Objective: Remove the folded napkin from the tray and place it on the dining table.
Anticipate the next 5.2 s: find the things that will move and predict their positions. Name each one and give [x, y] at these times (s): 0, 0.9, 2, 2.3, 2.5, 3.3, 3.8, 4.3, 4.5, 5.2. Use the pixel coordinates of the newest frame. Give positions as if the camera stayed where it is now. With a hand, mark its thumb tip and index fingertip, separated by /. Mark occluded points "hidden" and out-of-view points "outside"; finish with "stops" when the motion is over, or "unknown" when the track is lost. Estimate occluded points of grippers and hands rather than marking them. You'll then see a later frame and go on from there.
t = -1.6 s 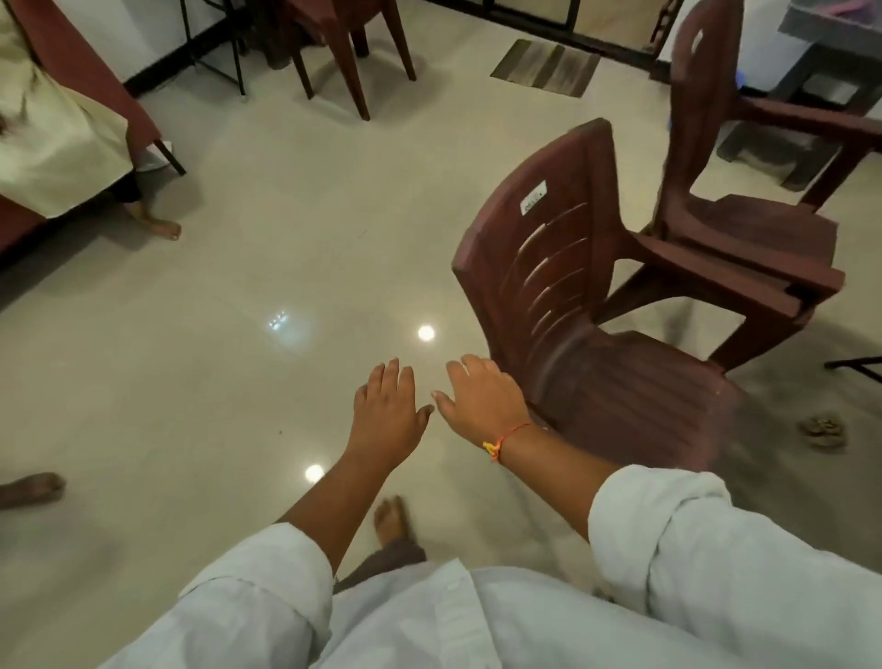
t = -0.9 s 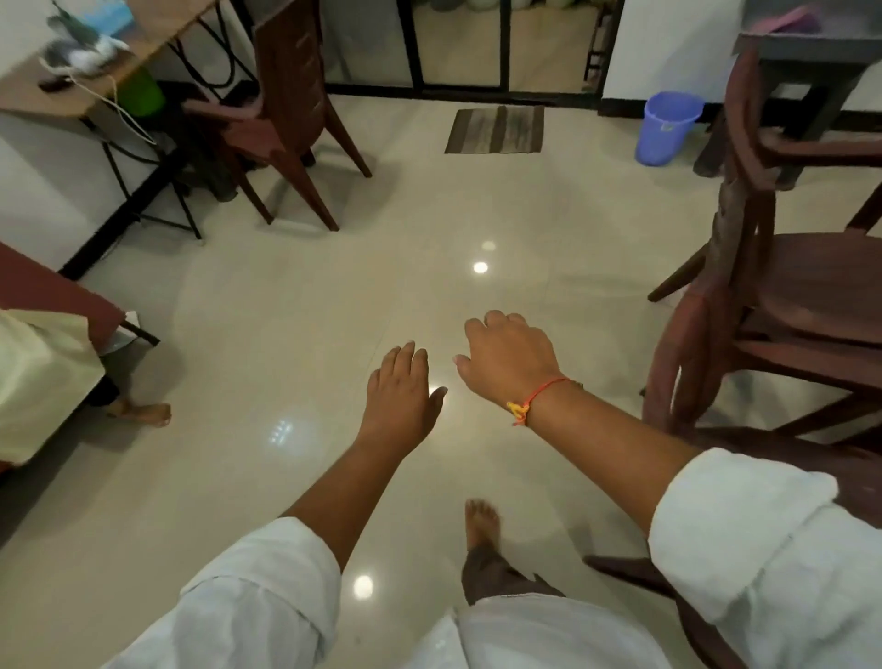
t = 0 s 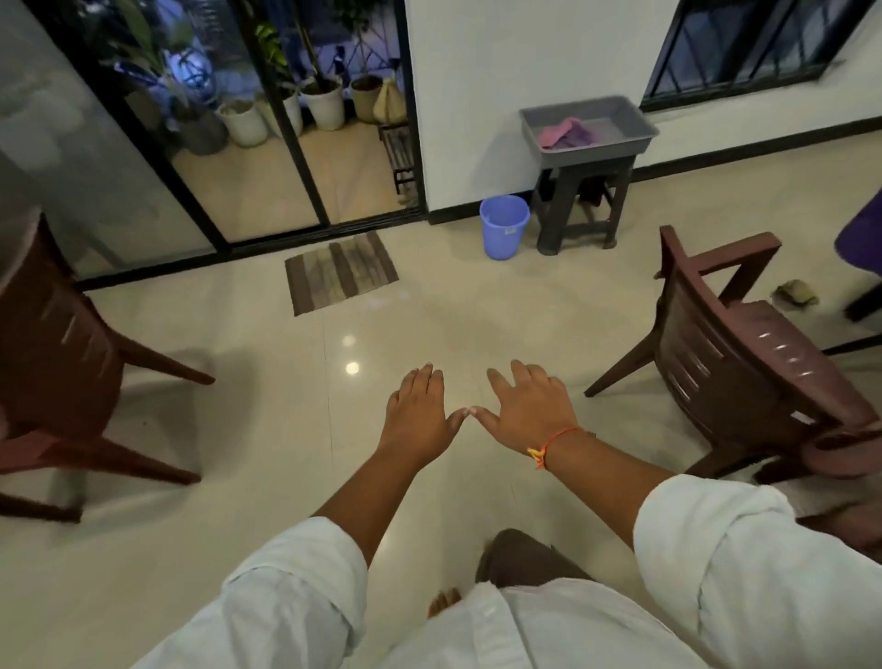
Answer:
pink and purple cloth napkin: [566, 134] [566, 134] [566, 134] [566, 134] [576, 131] [587, 72] [617, 50] [630, 77] [627, 93] [643, 154]
left hand: [467, 406]/[434, 369] [489, 162]/[487, 149] [571, 105]/[565, 109] [570, 126]/[564, 129] [564, 132]/[558, 134] [586, 56]/[592, 61] [617, 26]/[623, 24] [636, 54]/[638, 68] [636, 74]/[639, 83] [653, 124]/[666, 134]
right hand: [473, 407]/[495, 371] [515, 158]/[529, 153] [604, 89]/[611, 93] [598, 102]/[604, 105] [593, 105]/[599, 110] [591, 85]/[601, 88] [632, 46]/[633, 45] [639, 70]/[647, 58] [640, 88]/[647, 73] [673, 144]/[659, 151]

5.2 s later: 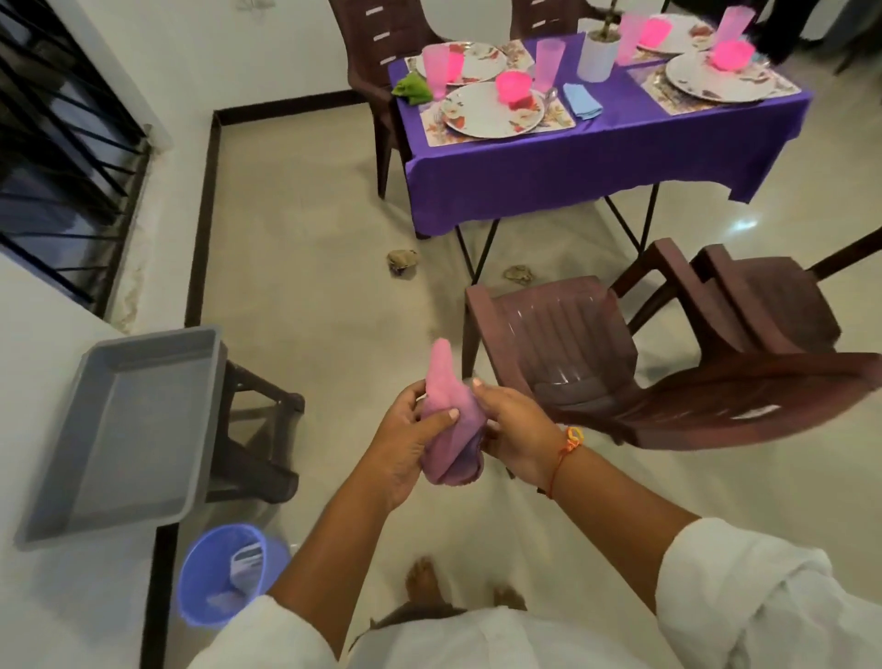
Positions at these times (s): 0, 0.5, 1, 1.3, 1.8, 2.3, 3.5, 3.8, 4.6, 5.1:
pink and purple cloth napkin: [451, 421] [412, 373] [322, 209] [320, 164] [284, 96] [250, 54] outside outside outside outside
left hand: [463, 412]/[445, 386] [406, 341]/[399, 335] [308, 184]/[306, 192] [306, 128]/[304, 141] [269, 61]/[268, 70] [234, 27]/[242, 37] outside outside outside outside
right hand: [473, 384]/[455, 398] [428, 340]/[418, 339] [327, 174]/[324, 176] [326, 122]/[323, 125] [288, 58]/[285, 64] [249, 18]/[245, 19] outside outside outside outside

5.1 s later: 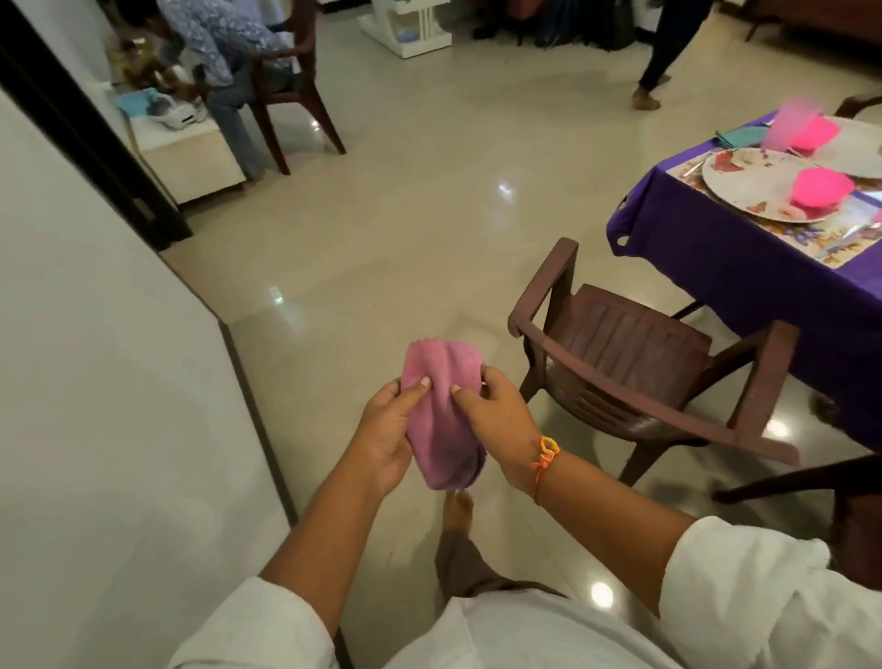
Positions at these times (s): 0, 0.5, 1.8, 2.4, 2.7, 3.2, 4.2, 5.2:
pink and purple cloth napkin: [444, 414] [468, 224] [592, 135] [681, 116] [690, 93] [691, 57] [744, 64] [839, 15]
left hand: [431, 373]/[435, 371] [463, 206]/[465, 213] [623, 110]/[630, 111] [667, 118]/[675, 123] [687, 85]/[700, 103] [726, 42]/[727, 57] [805, 25]/[814, 38] outside
right hand: [456, 375]/[458, 371] [484, 210]/[492, 207] [635, 126]/[646, 132] [707, 101]/[704, 109] [719, 87]/[722, 96] [708, 114]/[691, 137] [753, 56]/[754, 80] outside/[839, 5]

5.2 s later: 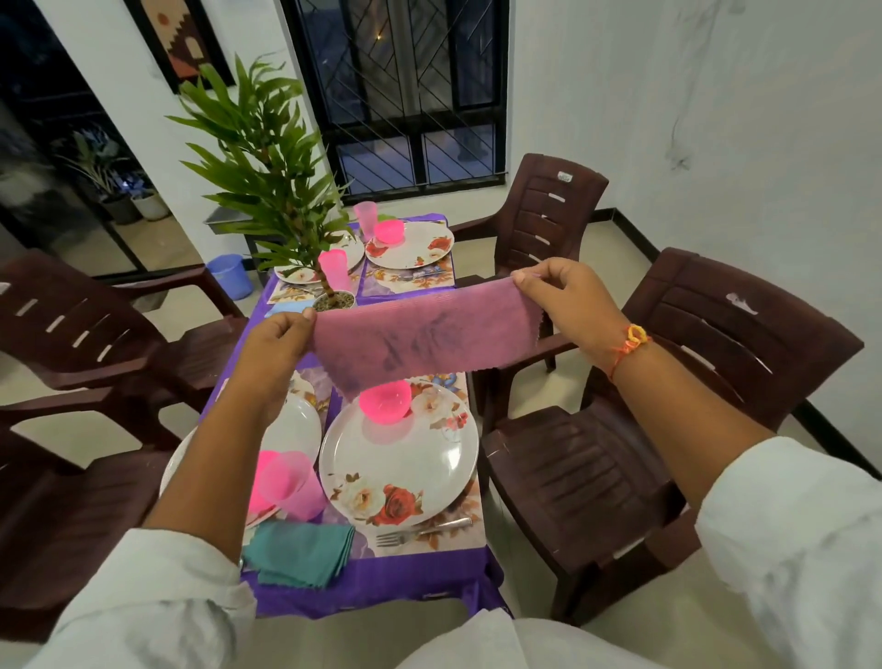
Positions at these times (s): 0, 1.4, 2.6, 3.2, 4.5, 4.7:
pink and purple cloth napkin: [427, 337] [425, 356] [437, 367] [430, 385] [416, 446] [432, 443]
left hand: [310, 310]/[326, 323] [317, 304]/[336, 317] [420, 352]/[409, 323] [395, 371]/[404, 361] [357, 456]/[365, 442] [371, 447]/[382, 438]
right hand: [521, 270]/[518, 285] [506, 289]/[489, 296] [432, 322]/[420, 325] [448, 327]/[438, 328] [454, 423]/[451, 427] [479, 419]/[467, 427]

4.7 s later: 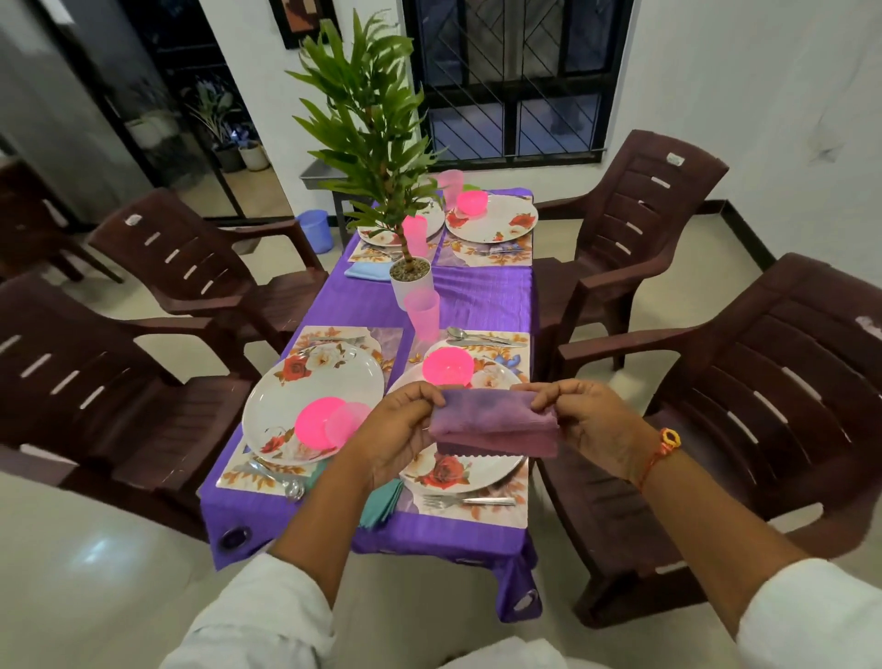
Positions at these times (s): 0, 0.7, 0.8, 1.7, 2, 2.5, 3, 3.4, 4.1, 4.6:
pink and purple cloth napkin: [493, 421] [461, 403] [447, 385] [398, 340] [404, 350] [409, 355] [415, 354] [414, 355] [415, 350] [411, 344]
left hand: [433, 413]/[445, 407] [426, 385]/[427, 375] [415, 365]/[417, 359] [371, 326]/[382, 325] [380, 329]/[388, 328] [394, 338]/[382, 328] [397, 335]/[390, 322] [402, 353]/[404, 347] [408, 358]/[423, 348] [394, 350]/[414, 333]
right hand: [544, 406]/[532, 412] [483, 384]/[480, 377] [469, 368]/[466, 361] [413, 311]/[436, 288] [413, 316]/[436, 286] [416, 298]/[448, 287] [447, 310]/[463, 308] [453, 322]/[466, 323] [459, 334]/[473, 331] [468, 350]/[483, 341]

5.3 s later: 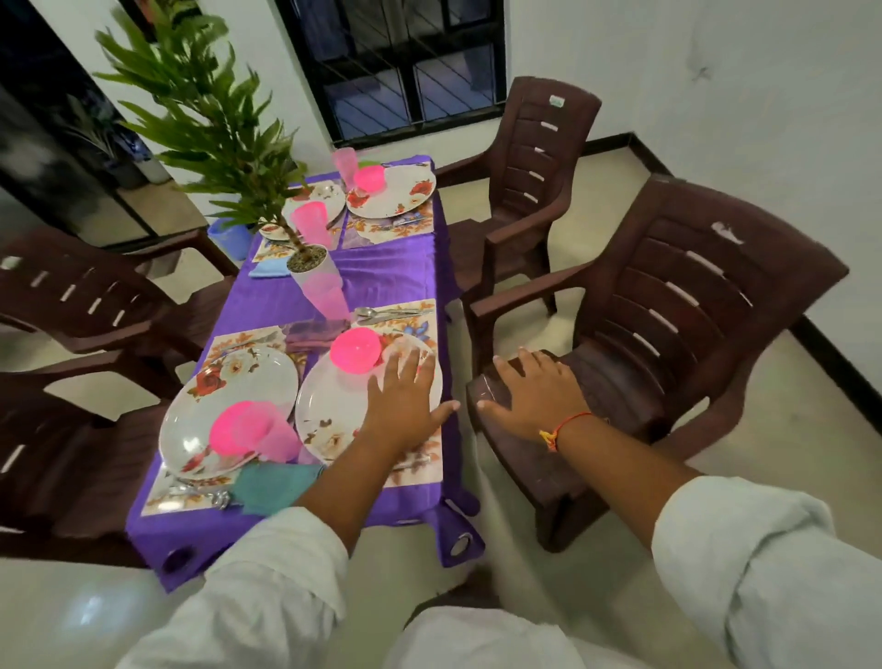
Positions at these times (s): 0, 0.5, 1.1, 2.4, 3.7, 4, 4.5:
left hand: [456, 402]/[431, 356] [455, 431]/[418, 398] [418, 433]/[375, 424] [397, 480]/[342, 484] [399, 478]/[343, 478] [400, 476]/[345, 476] [399, 460]/[345, 463]
right hand: [484, 399]/[501, 354] [474, 414]/[486, 367] [434, 393]/[442, 373] [424, 314]/[423, 303] [421, 304]/[430, 297] [421, 303]/[429, 299] [422, 297]/[431, 292]

